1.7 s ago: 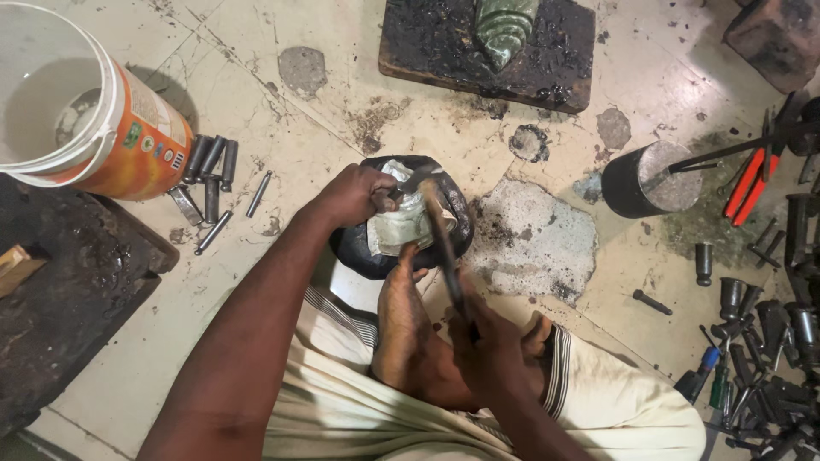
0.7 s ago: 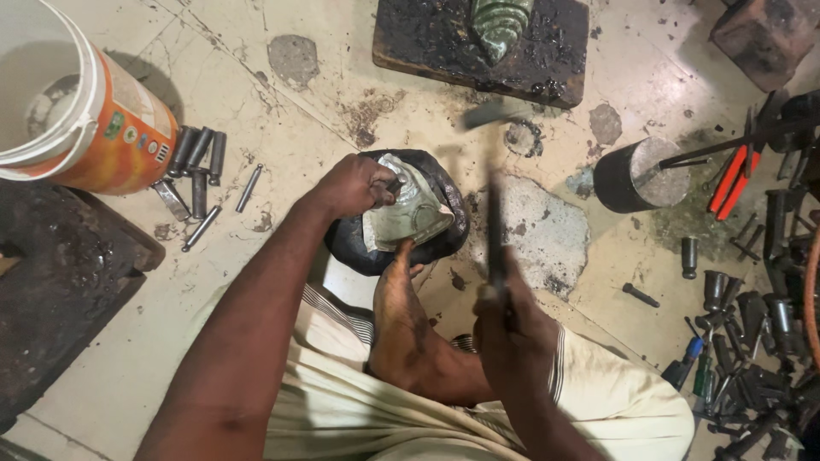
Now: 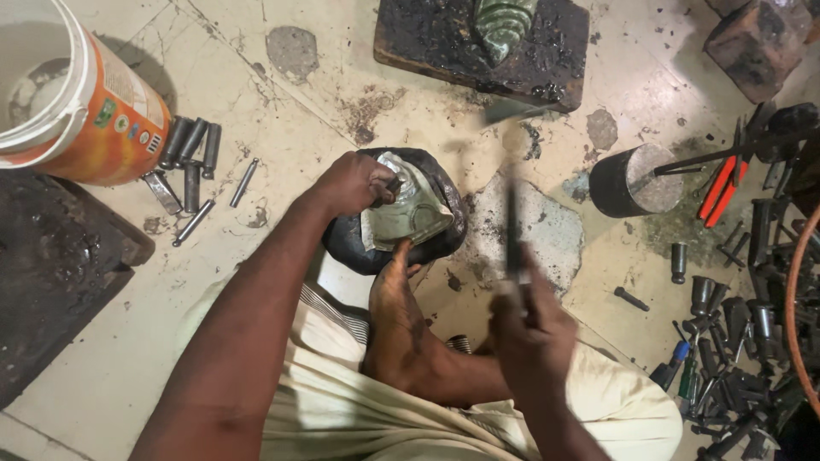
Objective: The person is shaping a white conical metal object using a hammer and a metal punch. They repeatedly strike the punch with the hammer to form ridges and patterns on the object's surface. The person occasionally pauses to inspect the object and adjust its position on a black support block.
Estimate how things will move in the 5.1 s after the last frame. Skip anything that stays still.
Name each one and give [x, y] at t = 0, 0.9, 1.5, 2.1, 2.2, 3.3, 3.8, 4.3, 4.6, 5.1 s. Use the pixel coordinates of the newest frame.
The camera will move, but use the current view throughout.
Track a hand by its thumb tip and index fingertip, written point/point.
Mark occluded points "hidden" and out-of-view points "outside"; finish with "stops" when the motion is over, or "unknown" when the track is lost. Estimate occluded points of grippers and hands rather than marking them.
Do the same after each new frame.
hammer with wooden handle: [512, 207] [467, 228] [520, 219] [488, 195] [488, 201] [500, 189] [495, 192] [458, 225] [533, 185] [460, 222]
steel punch: [388, 186] [395, 184] [337, 136] [359, 156] [359, 155] [377, 183] [391, 187] [395, 189] stops
white conical embossed metal sheet: [405, 207] [405, 207] [405, 207] [408, 203] [411, 207] [383, 197] stops
round black support block: [395, 220] [395, 220] [395, 220] [399, 212] [399, 217] [371, 207] stops
left hand: [382, 187]/[391, 175] [387, 192]/[398, 179] [343, 130]/[351, 133] [362, 157]/[355, 154] [362, 154]/[356, 158] [383, 193]/[386, 168] [396, 197]/[395, 179] [403, 197]/[401, 182] [398, 195]/[401, 176] [406, 195]/[401, 185]
right hand: [500, 291]/[517, 253] [473, 292]/[474, 262] [513, 320]/[540, 280] [455, 254]/[463, 232] [455, 257]/[457, 249] [514, 266]/[527, 225] [508, 278]/[524, 231] [487, 302]/[481, 254] [523, 278]/[539, 234] [496, 295]/[497, 253]

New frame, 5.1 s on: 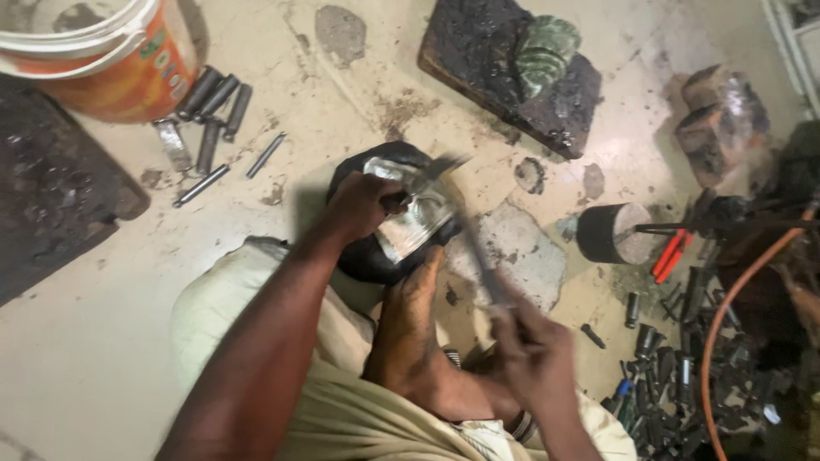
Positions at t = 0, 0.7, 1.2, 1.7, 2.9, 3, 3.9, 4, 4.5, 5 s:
hammer with wooden handle: [471, 243] [473, 240] [576, 242] [469, 255] [518, 262] [515, 266] [518, 227] [666, 237] [457, 233] [514, 230]
steel punch: [398, 201] [399, 200] [406, 197] [402, 199] [382, 154] [388, 166] [414, 182] [414, 182] [409, 187] [407, 170]
left hand: [407, 204]/[404, 193] [408, 203]/[408, 189] [410, 202]/[412, 189] [406, 197]/[415, 191] [387, 168]/[391, 138] [381, 173]/[398, 161] [403, 184]/[416, 175] [404, 185]/[417, 179] [410, 186]/[419, 183] [393, 182]/[413, 157]
right hand: [495, 319]/[501, 279] [485, 315]/[496, 278] [537, 318]/[566, 290] [488, 330]/[495, 293] [501, 342]/[541, 300] [507, 350]/[529, 309] [520, 316]/[536, 279] [552, 307]/[564, 293] [487, 296]/[503, 261] [516, 303]/[534, 267]

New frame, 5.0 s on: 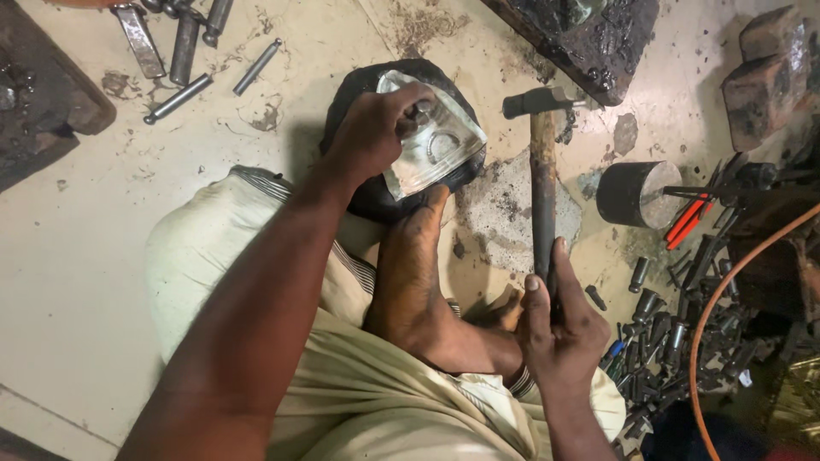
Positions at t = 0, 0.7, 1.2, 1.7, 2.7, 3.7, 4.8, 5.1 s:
hammer with wooden handle: [543, 199] [481, 188] [496, 162] [589, 153] [546, 164] [489, 183] [562, 184] [599, 183]
left hand: [400, 128]/[427, 99] [419, 121]/[424, 79] [416, 114]/[419, 67] [421, 123]/[418, 74] [421, 120]/[430, 86] [423, 121]/[432, 78] [411, 121]/[426, 70] [409, 125]/[429, 75]
right hand: [535, 280]/[560, 242] [505, 256]/[496, 243] [521, 234]/[536, 186] [563, 251]/[581, 223] [555, 262]/[577, 220] [514, 258]/[519, 220] [548, 262]/[558, 239] [540, 263]/[557, 233]

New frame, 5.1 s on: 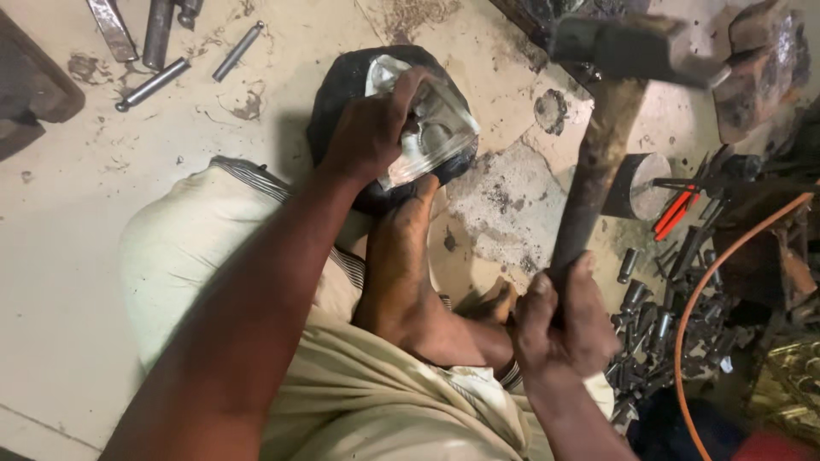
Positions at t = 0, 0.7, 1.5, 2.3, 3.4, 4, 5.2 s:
hammer with wooden handle: [593, 179] [561, 204] [496, 206] [480, 211] [472, 208] [471, 212] [496, 165]
steel punch: [413, 119] [368, 56] [408, 133] [402, 143] [406, 143] [410, 135] [395, 111]
left hand: [401, 121]/[421, 70] [366, 63]/[381, 40] [402, 146]/[407, 129] [401, 141]/[410, 137] [406, 139]/[413, 137] [408, 131]/[424, 122] [407, 128]/[401, 95]
right hand: [534, 261]/[551, 231] [526, 290]/[569, 253] [486, 285]/[504, 256] [478, 290]/[493, 253] [480, 285]/[495, 249] [477, 289]/[491, 252] [512, 255]/[527, 211]

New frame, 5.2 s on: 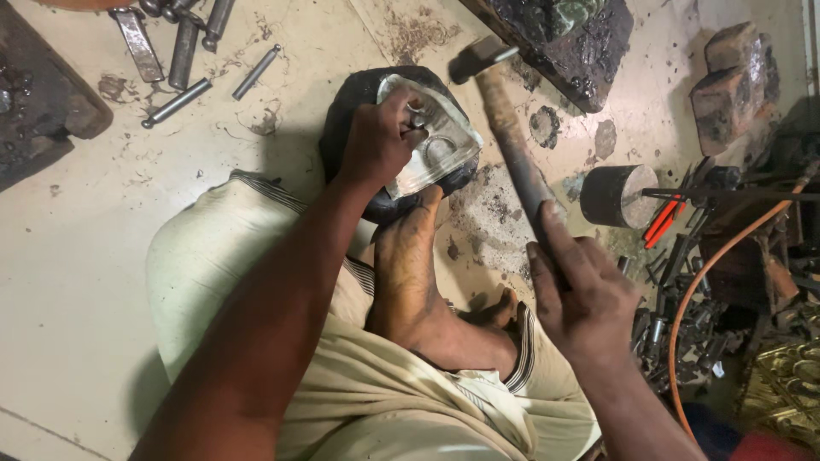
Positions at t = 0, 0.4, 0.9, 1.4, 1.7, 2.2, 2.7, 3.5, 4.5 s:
hammer with wooden handle: [520, 164] [589, 155] [490, 180] [504, 182] [487, 188] [482, 185] [512, 256] [537, 267] [537, 267]
steel punch: [414, 117] [411, 119] [421, 124] [426, 128] [427, 137] [423, 135] [374, 132] [288, 127] [288, 127]
white conical embossed metal sheet: [429, 138] [429, 138] [429, 138] [429, 138] [429, 138] [429, 138] [429, 138] [412, 152] [408, 152]
round black support block: [400, 146] [400, 146] [400, 146] [400, 146] [400, 146] [400, 146] [400, 146] [396, 167] [395, 165]
left hand: [424, 133]/[419, 102] [424, 133]/[418, 93] [430, 124]/[427, 69] [412, 136]/[427, 73] [413, 131]/[428, 68] [410, 132]/[429, 60] [322, 97]/[325, 100] [388, 76]/[387, 38] [388, 68]/[382, 68]
right hand: [531, 251]/[546, 208] [543, 245]/[561, 204] [510, 255]/[515, 214] [513, 251]/[527, 212] [513, 258]/[516, 221] [498, 260]/[507, 220] [520, 307]/[522, 279] [424, 113]/[427, 111] [424, 101]/[419, 78]

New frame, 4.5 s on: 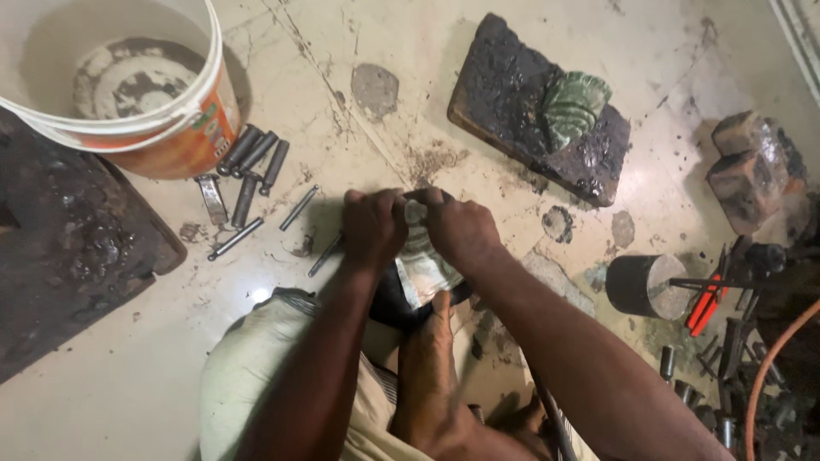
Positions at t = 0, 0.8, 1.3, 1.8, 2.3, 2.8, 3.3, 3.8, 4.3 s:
white conical embossed metal sheet: [422, 259] [427, 261] [426, 264] [418, 261] [415, 257] [420, 268] [415, 276] [414, 266] [448, 270]
left hand: [400, 195]/[395, 193] [417, 201]/[415, 200] [420, 204]/[415, 179] [391, 186]/[383, 168] [386, 175]/[381, 175] [397, 248]/[379, 195] [397, 246]/[385, 196] [392, 243]/[382, 198] [433, 249]/[479, 204]
right hand: [432, 216]/[427, 197] [440, 223]/[439, 219] [434, 226]/[438, 215] [433, 215]/[436, 207] [432, 214]/[431, 209] [410, 219]/[413, 205] [408, 228]/[411, 226] [419, 233]/[417, 214] [465, 228]/[464, 219]

